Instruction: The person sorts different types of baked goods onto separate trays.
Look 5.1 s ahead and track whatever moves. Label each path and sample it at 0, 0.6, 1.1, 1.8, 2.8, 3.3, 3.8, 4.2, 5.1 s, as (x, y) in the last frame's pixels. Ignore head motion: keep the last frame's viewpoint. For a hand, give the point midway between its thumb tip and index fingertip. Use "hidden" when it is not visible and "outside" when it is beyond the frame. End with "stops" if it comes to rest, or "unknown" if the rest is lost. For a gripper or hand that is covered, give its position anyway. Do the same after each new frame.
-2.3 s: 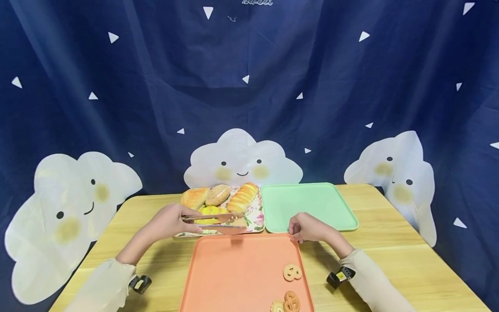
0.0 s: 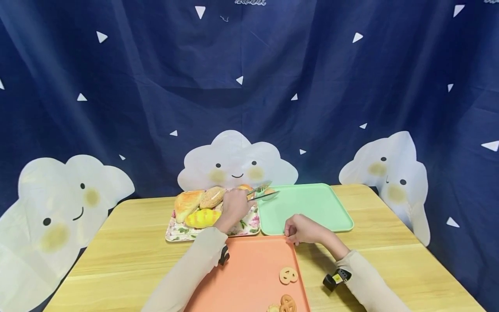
metal tongs: (256, 194) (253, 191) (244, 200) (254, 249) (262, 260) (262, 261) (262, 262) (256, 256) (251, 209)
light pretzel-shaped cookie: (288, 276) (288, 276) (288, 276) (288, 276) (288, 276) (286, 271) (281, 268) (276, 259) (271, 208)
left hand: (249, 204) (248, 193) (236, 204) (247, 247) (254, 259) (253, 262) (252, 264) (245, 256) (243, 212)

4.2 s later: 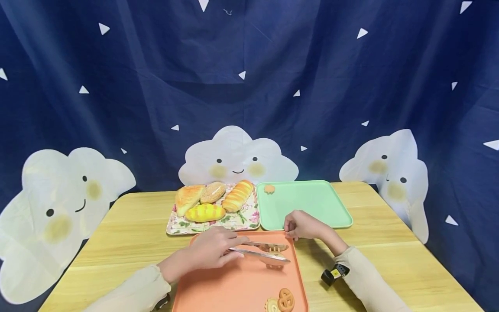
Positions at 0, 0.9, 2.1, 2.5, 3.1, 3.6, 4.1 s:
metal tongs: (256, 250) (251, 204) (256, 196) (254, 198) (247, 235) (255, 265) (263, 276)
light pretzel-shaped cookie: (275, 254) (271, 204) stops
left hand: (245, 251) (243, 207) (251, 199) (247, 201) (240, 233) (245, 263) (252, 273)

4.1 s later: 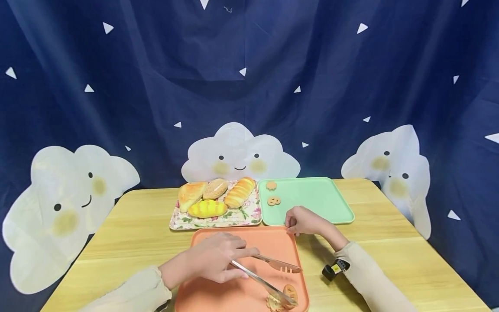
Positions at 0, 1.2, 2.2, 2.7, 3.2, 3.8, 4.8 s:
metal tongs: (264, 270) (257, 263) (237, 236) (241, 188) (260, 174) (269, 182) (261, 184)
pale round swirl cookie: (274, 302) (278, 275) (258, 238) (260, 185) (275, 169) (283, 178) (286, 193)
brown pretzel-shaped cookie: (290, 295) (291, 280) (289, 274) stops
left hand: (253, 267) (247, 261) (228, 235) (233, 193) (252, 178) (264, 185) (254, 186)

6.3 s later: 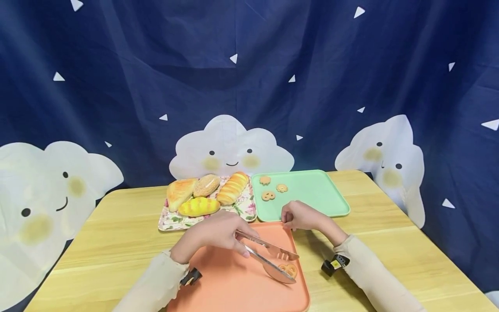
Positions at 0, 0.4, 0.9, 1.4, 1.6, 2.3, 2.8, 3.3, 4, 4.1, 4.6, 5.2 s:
metal tongs: (265, 253) (265, 251) (263, 249) (259, 243) (259, 244) (260, 247) (252, 231) (246, 198) (250, 202) (250, 202) (251, 202) (237, 188)
brown pretzel-shaped cookie: (288, 271) (287, 268) (287, 266) (282, 260) (282, 260) (282, 264) (276, 241) (272, 201) (271, 203) (272, 203) (272, 208) (272, 208)
left hand: (254, 251) (254, 250) (252, 248) (246, 244) (246, 244) (248, 246) (239, 231) (236, 201) (241, 204) (242, 204) (243, 205) (229, 192)

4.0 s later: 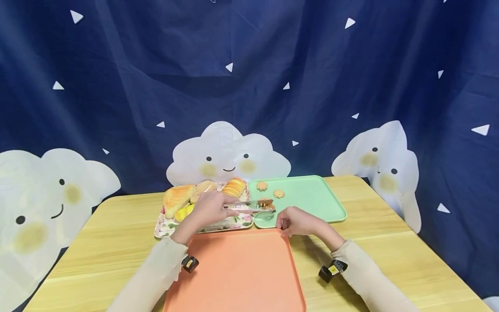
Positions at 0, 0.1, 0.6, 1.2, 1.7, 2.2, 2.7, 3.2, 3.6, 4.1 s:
metal tongs: (246, 207) (247, 207) (248, 208) (234, 193) (179, 180) (144, 186) (138, 197) (137, 208) stops
left hand: (238, 209) (239, 210) (239, 210) (225, 198) (172, 187) (137, 193) (129, 207) (127, 216) stops

